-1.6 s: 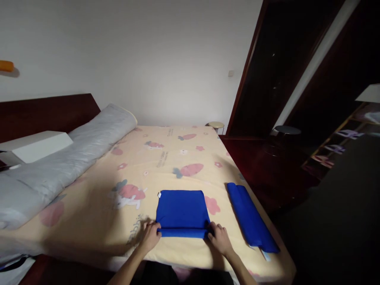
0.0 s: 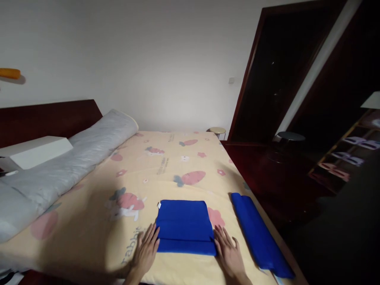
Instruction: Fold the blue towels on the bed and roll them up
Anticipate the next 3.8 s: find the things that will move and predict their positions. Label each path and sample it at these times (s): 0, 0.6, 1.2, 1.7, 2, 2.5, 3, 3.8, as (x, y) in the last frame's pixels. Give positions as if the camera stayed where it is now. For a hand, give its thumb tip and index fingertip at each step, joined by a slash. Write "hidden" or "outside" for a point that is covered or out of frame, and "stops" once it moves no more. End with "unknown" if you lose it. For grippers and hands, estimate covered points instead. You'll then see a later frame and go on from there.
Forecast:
left hand: (157, 241)/(161, 227) (161, 232)/(164, 219) (169, 226)/(173, 214) (171, 222)/(175, 211) (169, 217)/(171, 205) (166, 220)/(171, 210) (157, 207)/(158, 201) (161, 203)/(162, 202)
right hand: (214, 241)/(212, 229) (204, 231)/(204, 222) (196, 225)/(193, 216) (192, 224)/(190, 214) (196, 220)/(195, 210) (201, 221)/(198, 214) (210, 209)/(209, 204) (207, 202)/(205, 201)

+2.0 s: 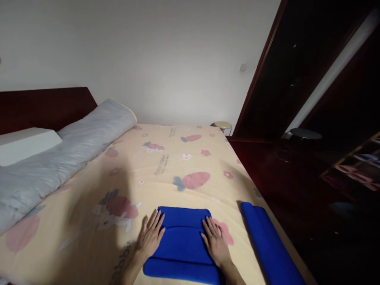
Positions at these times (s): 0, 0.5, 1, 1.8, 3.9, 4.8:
blue towel: (184, 243) (184, 243) (183, 242) (183, 240) (183, 237) (182, 255)
left hand: (166, 229)/(170, 215) (163, 233)/(169, 221) (153, 215)/(155, 207) (158, 209)/(159, 208) (162, 269)/(175, 258) outside/(156, 279)
right hand: (198, 234)/(198, 220) (205, 235)/(201, 225) (215, 220)/(214, 213) (211, 210)/(209, 208) (207, 270)/(200, 261) outside/(215, 284)

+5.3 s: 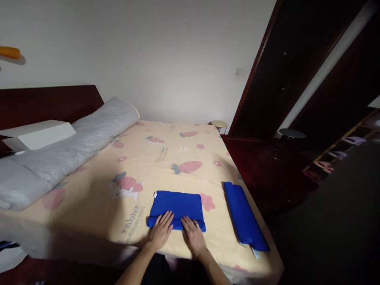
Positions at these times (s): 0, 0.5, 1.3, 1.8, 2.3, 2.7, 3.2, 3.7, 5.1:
blue towel: (177, 210) (177, 210) (178, 210) (178, 210) (178, 211) (177, 210) (178, 212) (177, 211) (176, 218)
left hand: (168, 227)/(173, 215) (167, 230)/(172, 219) (169, 223)/(174, 212) (170, 217)/(176, 207) (171, 213)/(176, 202) (157, 205)/(160, 195) (163, 206)/(167, 195) (155, 233)/(167, 223) (166, 230)/(171, 218)
right hand: (187, 231)/(183, 221) (186, 232)/(184, 222) (183, 225)/(182, 215) (181, 218)/(179, 209) (184, 215)/(181, 205) (197, 211)/(196, 202) (197, 209)/(196, 200) (199, 237)/(191, 227) (183, 234)/(182, 220)

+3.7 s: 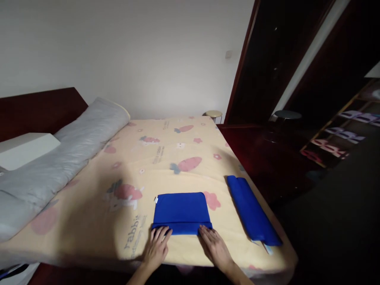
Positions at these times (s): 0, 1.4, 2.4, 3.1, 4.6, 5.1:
blue towel: (181, 214) (180, 221) (180, 222) (180, 221) (180, 217) (180, 218)
left hand: (161, 241)/(172, 228) (172, 236)/(175, 222) (169, 232)/(173, 220) (163, 220)/(166, 208) (169, 230)/(172, 218) (169, 220)/(171, 208)
right hand: (207, 239)/(197, 228) (189, 238)/(188, 223) (192, 231)/(189, 222) (197, 217)/(197, 208) (190, 230)/(188, 219) (189, 218)/(187, 210)

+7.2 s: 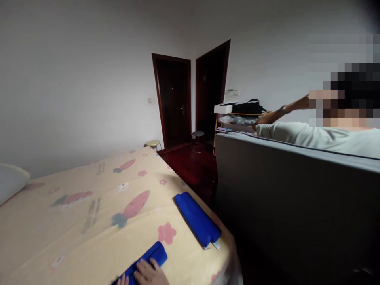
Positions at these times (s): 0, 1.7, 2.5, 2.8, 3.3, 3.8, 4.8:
blue towel: (144, 264) (127, 283) outside outside outside outside outside
right hand: outside/(132, 274) (155, 277)/(147, 257) (159, 282)/(149, 267) (158, 267)/(151, 258) outside/(128, 273) (155, 268)/(145, 255) outside

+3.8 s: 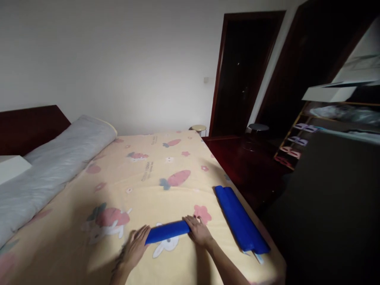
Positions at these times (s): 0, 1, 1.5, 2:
blue towel: (168, 231) (194, 255) (234, 266) (235, 179)
left hand: (145, 242)/(152, 229) (187, 272)/(187, 257) outside/(185, 266) outside/(186, 265)
right hand: (190, 234)/(183, 219) (198, 267)/(192, 248) (241, 245)/(230, 233) (246, 178)/(242, 171)

